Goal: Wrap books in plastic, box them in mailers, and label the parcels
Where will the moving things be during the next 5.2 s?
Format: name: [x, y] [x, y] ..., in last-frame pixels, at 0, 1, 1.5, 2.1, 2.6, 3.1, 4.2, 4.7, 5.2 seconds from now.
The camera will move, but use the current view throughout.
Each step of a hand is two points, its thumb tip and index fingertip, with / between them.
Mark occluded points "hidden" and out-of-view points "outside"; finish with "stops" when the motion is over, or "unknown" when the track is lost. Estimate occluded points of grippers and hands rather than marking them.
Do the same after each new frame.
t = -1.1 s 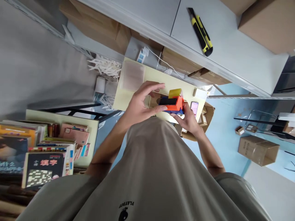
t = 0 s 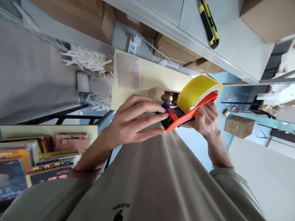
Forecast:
orange and blue tape dispenser: [191, 104] [182, 112] [194, 113] [189, 106] [188, 108] [185, 102] [182, 105] [181, 105] [185, 106]
left hand: [168, 135]/[167, 118] [167, 120]/[171, 124] [193, 124]/[200, 123] [224, 126]/[213, 112] [156, 98]/[150, 101] [153, 93]/[149, 96] [169, 106]/[162, 86] [163, 103]/[164, 96] [162, 104]/[161, 95]
right hand: [185, 112]/[187, 111] [175, 123]/[180, 110] [188, 126]/[194, 112] [192, 117]/[193, 107] [191, 114]/[199, 112] [179, 105]/[194, 106] [175, 108]/[188, 108] [175, 109]/[188, 108] unknown

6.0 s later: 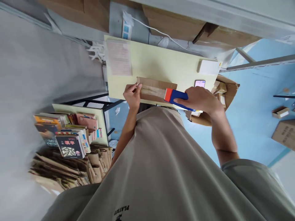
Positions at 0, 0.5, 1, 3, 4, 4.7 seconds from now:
orange and blue tape dispenser: [179, 99] [195, 97] hidden outside stops
brown cardboard mailer box: [156, 91] [153, 90] [153, 88] [157, 85] [159, 72] [167, 70]
left hand: [139, 84]/[140, 86] [138, 82]/[137, 84] [137, 80]/[137, 82] [139, 83]/[139, 88] [137, 71]/[136, 63] [123, 70]/[122, 65]
right hand: [174, 100]/[186, 102] [189, 99]/[200, 101] unknown

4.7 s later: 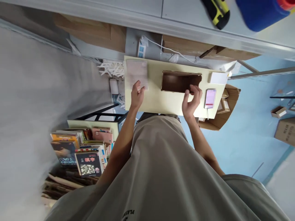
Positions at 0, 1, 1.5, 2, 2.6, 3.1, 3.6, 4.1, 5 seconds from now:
brown cardboard mailer box: [181, 82] [181, 82] [181, 82] [178, 86] [177, 85] [176, 81] [177, 83] [176, 84] [176, 89]
plastic-wrapped book: [137, 74] [132, 73] [158, 76] [201, 74] [194, 92] [191, 98] stops
left hand: [144, 85]/[141, 80] [130, 79]/[131, 82] [130, 68]/[142, 69] [173, 72]/[174, 61] [172, 88]/[180, 83] [167, 87]/[169, 81] [173, 96]/[170, 85] [163, 88]/[163, 81] [163, 87]/[164, 86]
right hand: [185, 94]/[186, 86] [135, 76]/[139, 74] [171, 84]/[169, 81] [192, 85]/[194, 78] [191, 89]/[193, 82] [203, 87]/[201, 83] [182, 93]/[183, 86] [191, 85]/[191, 77] [192, 91]/[188, 88]

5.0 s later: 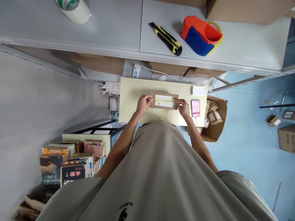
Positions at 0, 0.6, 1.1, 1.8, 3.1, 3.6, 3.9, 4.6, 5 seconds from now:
orange and blue tape dispenser: [201, 36] [198, 34] [189, 76] [154, 108] [154, 103] [159, 101] [160, 102] [156, 103] [169, 100]
left hand: [151, 99]/[152, 98] [185, 50]/[187, 50] [172, 95]/[172, 92] [141, 102]/[148, 100] [147, 99]/[146, 102] [154, 99]/[153, 101] unknown
right hand: [177, 101]/[174, 99] [193, 35]/[198, 32] [180, 86]/[183, 78] unknown

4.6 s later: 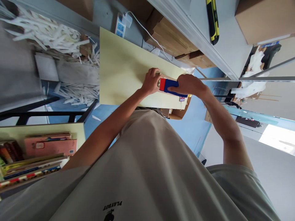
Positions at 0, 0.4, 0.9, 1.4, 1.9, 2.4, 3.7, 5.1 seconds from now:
orange and blue tape dispenser: [172, 87] [179, 86] [174, 88] [188, 92] [184, 92] [179, 93] [227, 36] [225, 46]
brown cardboard mailer box: [162, 83] [165, 85] [163, 86] [163, 86] [165, 86] [162, 86] [183, 92] [165, 89]
left hand: [167, 86]/[163, 80] [162, 87]/[160, 80] [159, 83]/[155, 80] [155, 80]/[153, 82] [162, 80]/[158, 84] [156, 80]/[153, 85] [212, 70]/[217, 64] [149, 85]/[149, 85]
right hand: [165, 90]/[176, 87] [172, 88]/[182, 86] [169, 90]/[174, 86] [187, 94]/[189, 94] [183, 93]/[185, 92] [177, 94]/[177, 93] [224, 35]/[226, 28] [174, 89]/[171, 87]

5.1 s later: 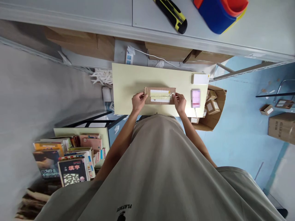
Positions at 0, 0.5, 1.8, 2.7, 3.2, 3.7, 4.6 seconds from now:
brown cardboard mailer box: [160, 96] [161, 86] [158, 88] stops
white shipping label: hidden hidden [196, 79] [197, 79] [190, 76] [185, 76] [184, 83]
left hand: [147, 95]/[147, 95] [148, 97]/[149, 94] [189, 83]/[191, 81] [191, 80]/[191, 79] [186, 66]/[185, 75] [187, 66]/[181, 72] [180, 93]/[177, 90]
right hand: [174, 94]/[173, 93] [173, 98]/[172, 96] [202, 80]/[200, 79] [204, 80]/[202, 81] [195, 75]/[191, 79] [190, 71]/[191, 78] [192, 75]/[189, 85]

